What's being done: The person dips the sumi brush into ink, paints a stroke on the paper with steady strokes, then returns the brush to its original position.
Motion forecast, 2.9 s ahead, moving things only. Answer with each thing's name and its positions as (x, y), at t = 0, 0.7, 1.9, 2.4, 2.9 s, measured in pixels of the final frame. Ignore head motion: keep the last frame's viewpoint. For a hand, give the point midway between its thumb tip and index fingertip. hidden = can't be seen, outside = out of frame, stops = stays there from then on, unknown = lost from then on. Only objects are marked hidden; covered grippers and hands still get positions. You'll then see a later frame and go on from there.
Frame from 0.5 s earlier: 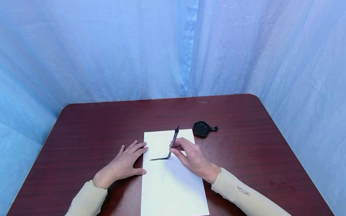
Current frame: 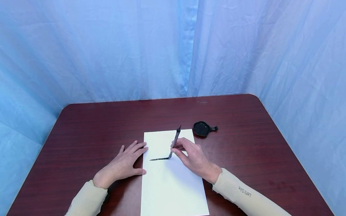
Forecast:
black sumi brush: (175, 143) (177, 142) (179, 142) stops
right hand: (175, 148) (178, 148) (180, 148) stops

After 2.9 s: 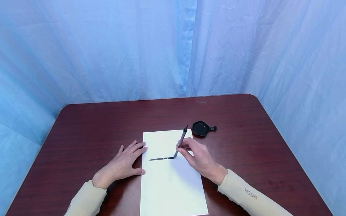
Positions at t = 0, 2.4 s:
black sumi brush: (181, 142) (188, 141)

